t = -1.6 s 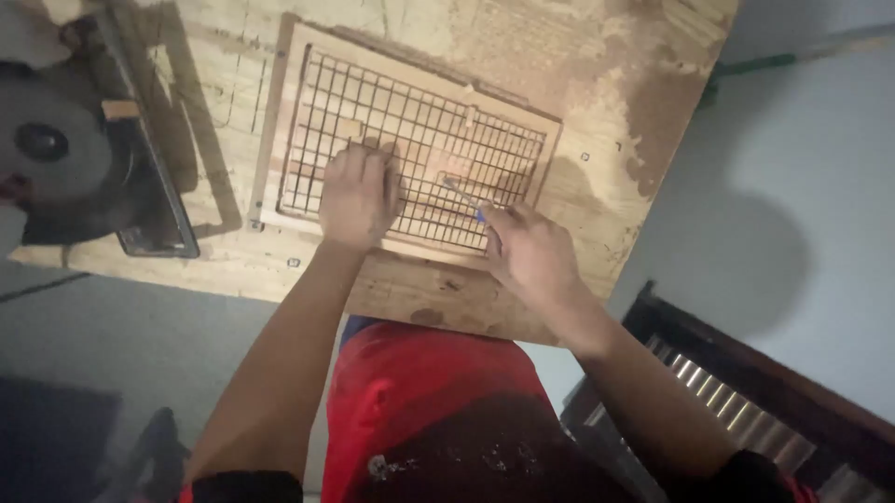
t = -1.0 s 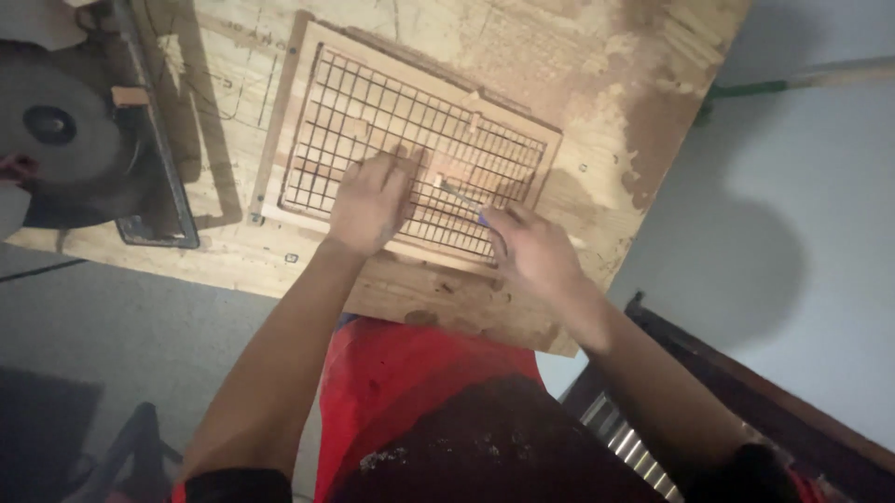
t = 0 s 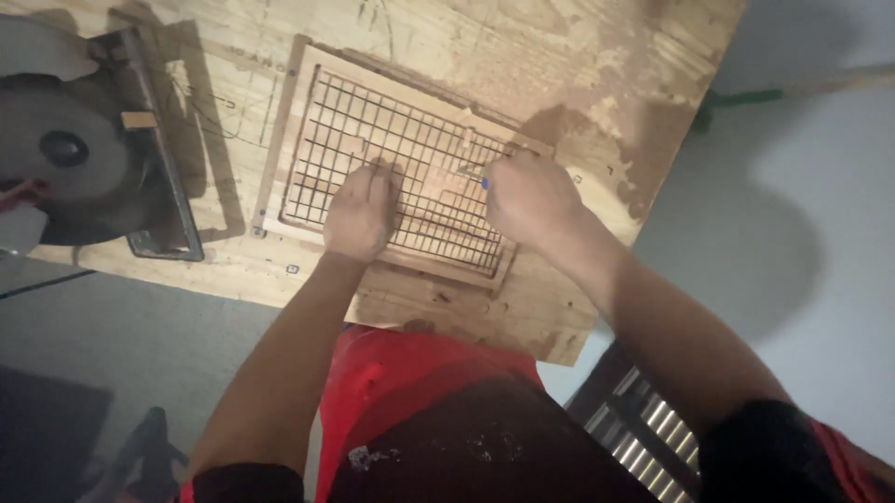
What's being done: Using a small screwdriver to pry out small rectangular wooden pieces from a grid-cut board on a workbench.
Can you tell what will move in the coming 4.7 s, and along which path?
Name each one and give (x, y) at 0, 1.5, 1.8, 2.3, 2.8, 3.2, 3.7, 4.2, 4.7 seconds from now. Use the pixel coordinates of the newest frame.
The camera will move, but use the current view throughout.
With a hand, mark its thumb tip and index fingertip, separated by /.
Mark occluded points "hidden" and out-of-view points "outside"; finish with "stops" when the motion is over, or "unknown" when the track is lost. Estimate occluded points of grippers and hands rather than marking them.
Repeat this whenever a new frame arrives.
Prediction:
small blue-handled screwdriver: (485, 183) (505, 197) (512, 195) (516, 192) (524, 200) (532, 194) (537, 201) (543, 207) (532, 192)
right hand: (499, 196)/(500, 201) (507, 209)/(509, 197) (520, 212)/(523, 216) (527, 205)/(528, 211) (531, 211)/(532, 206) (538, 209)/(543, 214) (498, 191)/(499, 200) (547, 217)/(544, 212) (546, 220)/(546, 223)

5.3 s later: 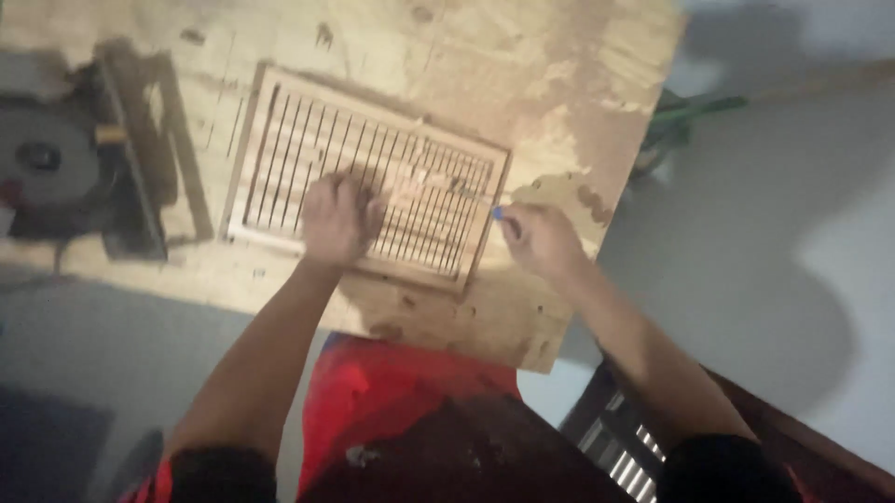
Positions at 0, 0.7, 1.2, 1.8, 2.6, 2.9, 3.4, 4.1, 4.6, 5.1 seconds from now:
small blue-handled screwdriver: (498, 214) (466, 223) (445, 214) (452, 213) (461, 212) (478, 210) (476, 217) (472, 203) (472, 222) (479, 226)
left hand: (381, 202)/(356, 186) (391, 212)/(396, 181) (386, 210)/(397, 179) (394, 221)/(400, 190) (396, 221)/(400, 191) (391, 217)/(398, 189) (389, 217)/(394, 189) (380, 211)/(390, 184) stops
right hand: (500, 225)/(501, 223) (471, 233)/(476, 239) (448, 228)/(455, 236) (436, 211)/(436, 219) (464, 225)/(476, 236) (478, 219)/(493, 212) (478, 228)/(490, 224) (471, 191)/(477, 192) (473, 230)/(482, 233) (424, 223)/(432, 235)

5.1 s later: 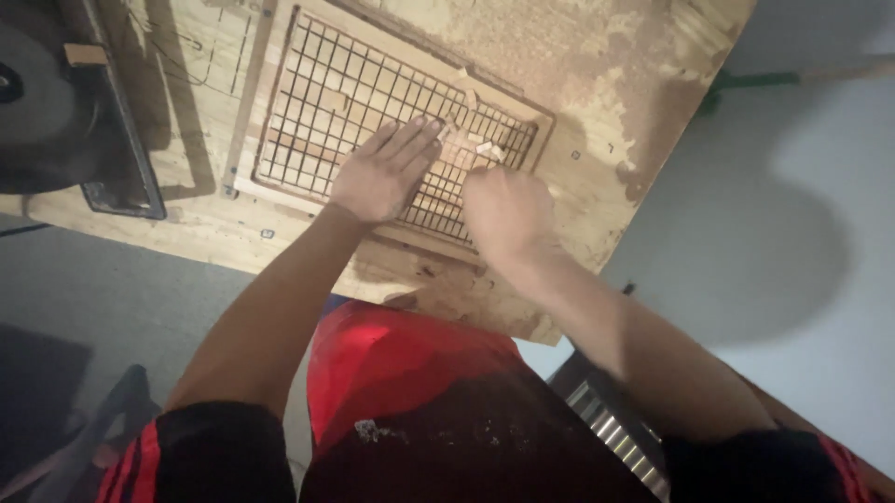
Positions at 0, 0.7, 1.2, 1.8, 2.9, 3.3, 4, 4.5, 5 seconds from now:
small blue-handled screwdriver: (530, 207) (536, 214) (534, 206) (543, 206) (539, 198) (546, 215) (549, 205) (545, 230) (533, 232)
left hand: (422, 174)/(437, 146) (454, 182)/(453, 154) (487, 172)/(488, 157) (490, 178)/(496, 162) (522, 192)/(516, 161) (504, 181)/(491, 175) (494, 179)/(492, 170) (498, 188)/(489, 181) (422, 137)/(417, 135)
right hand: (476, 196)/(481, 210) (539, 227)/(540, 220) (540, 218)/(540, 221) (547, 217)/(550, 218) (542, 210)/(544, 198) (548, 229)/(549, 229) (553, 215)/(557, 218) (544, 244)/(551, 242) (537, 246)/(540, 244)

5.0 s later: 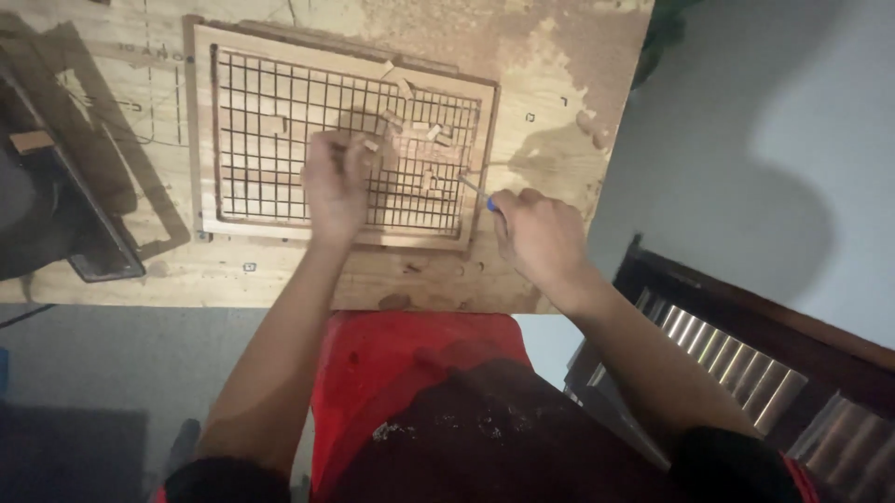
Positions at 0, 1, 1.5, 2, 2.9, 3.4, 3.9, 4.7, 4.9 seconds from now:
small blue-handled screwdriver: (491, 204) (465, 193) (461, 189) (474, 193) (464, 198) (442, 186) (418, 186) (441, 201) (455, 199)
left hand: (359, 139)/(355, 139) (423, 194)/(412, 187) (407, 174)/(388, 174) (394, 176)/(382, 172) (396, 176)/(388, 180) (317, 174)/(321, 173) (376, 189)/(377, 162) (392, 183)/(382, 170) (401, 175)/(387, 165)
right hand: (497, 217)/(502, 214) (473, 201)/(480, 209) (473, 198)/(481, 201) (490, 205)/(501, 213) (471, 214)/(471, 212) (451, 202)/(448, 199) (420, 200)/(426, 206) (447, 216)/(443, 202) (459, 212)/(458, 210)

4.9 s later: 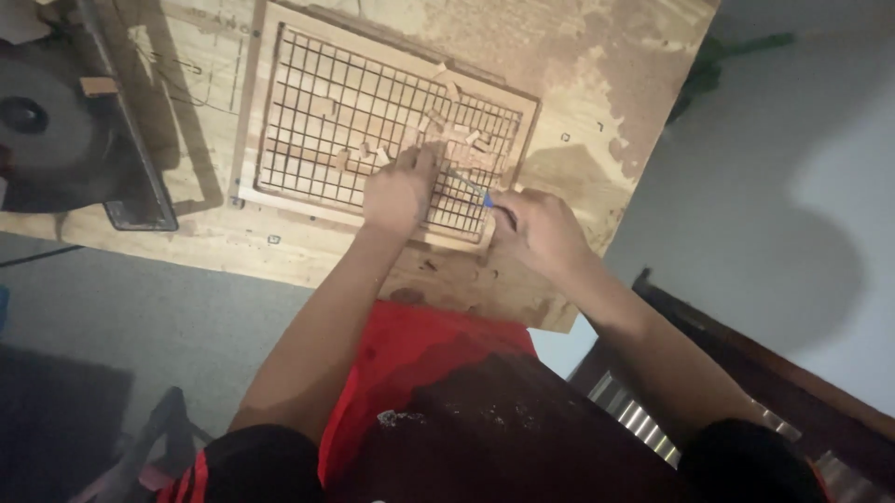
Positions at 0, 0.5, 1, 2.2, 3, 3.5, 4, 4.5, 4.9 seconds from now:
small blue-handled screwdriver: (488, 200) (490, 204) (491, 208) (465, 185) (471, 216) (465, 203) (440, 219) (452, 230) (449, 228)
bunch of small rectangular wooden pieces: (362, 155) (362, 155) (362, 155) (362, 155) (362, 155) (362, 155) (362, 155) (362, 155) (335, 172)
left hand: (438, 170)/(426, 158) (425, 167)/(419, 166) (422, 177)/(414, 178) (428, 177)/(421, 166) (431, 170)/(430, 160) (421, 162)/(415, 163) (406, 155)/(407, 149) (400, 177)/(402, 170) (330, 137)/(338, 146)
right hand: (491, 213)/(489, 212) (458, 171)/(459, 177) (495, 221)/(497, 213) (469, 196)/(480, 205) (474, 222)/(469, 207) (475, 200)/(470, 195) (440, 227)/(450, 214) (452, 237)/(452, 217) (447, 232)/(442, 214)

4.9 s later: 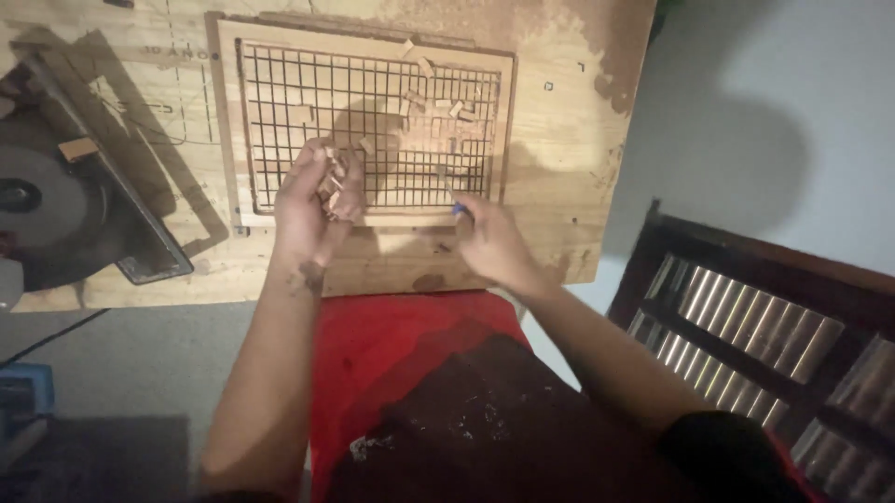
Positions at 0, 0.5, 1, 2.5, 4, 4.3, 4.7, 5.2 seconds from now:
small blue-handled screwdriver: (459, 208) (437, 214) (442, 217) (445, 205) (416, 214) (435, 204) (422, 177) (424, 222)
left hand: (323, 148)/(333, 155) (329, 153)/(336, 152) (326, 165)/(330, 166) (326, 179)/(327, 183) (334, 187)/(332, 187) (336, 190)/(338, 191) (333, 190)/(335, 189) (334, 191)/(331, 190)
right hand: (458, 213)/(448, 196) (427, 224)/(432, 210) (441, 221)/(437, 208) (449, 207)/(451, 195) (410, 218)/(420, 206) (436, 204)/(429, 200) (427, 179)/(427, 174) (422, 223)/(422, 209)

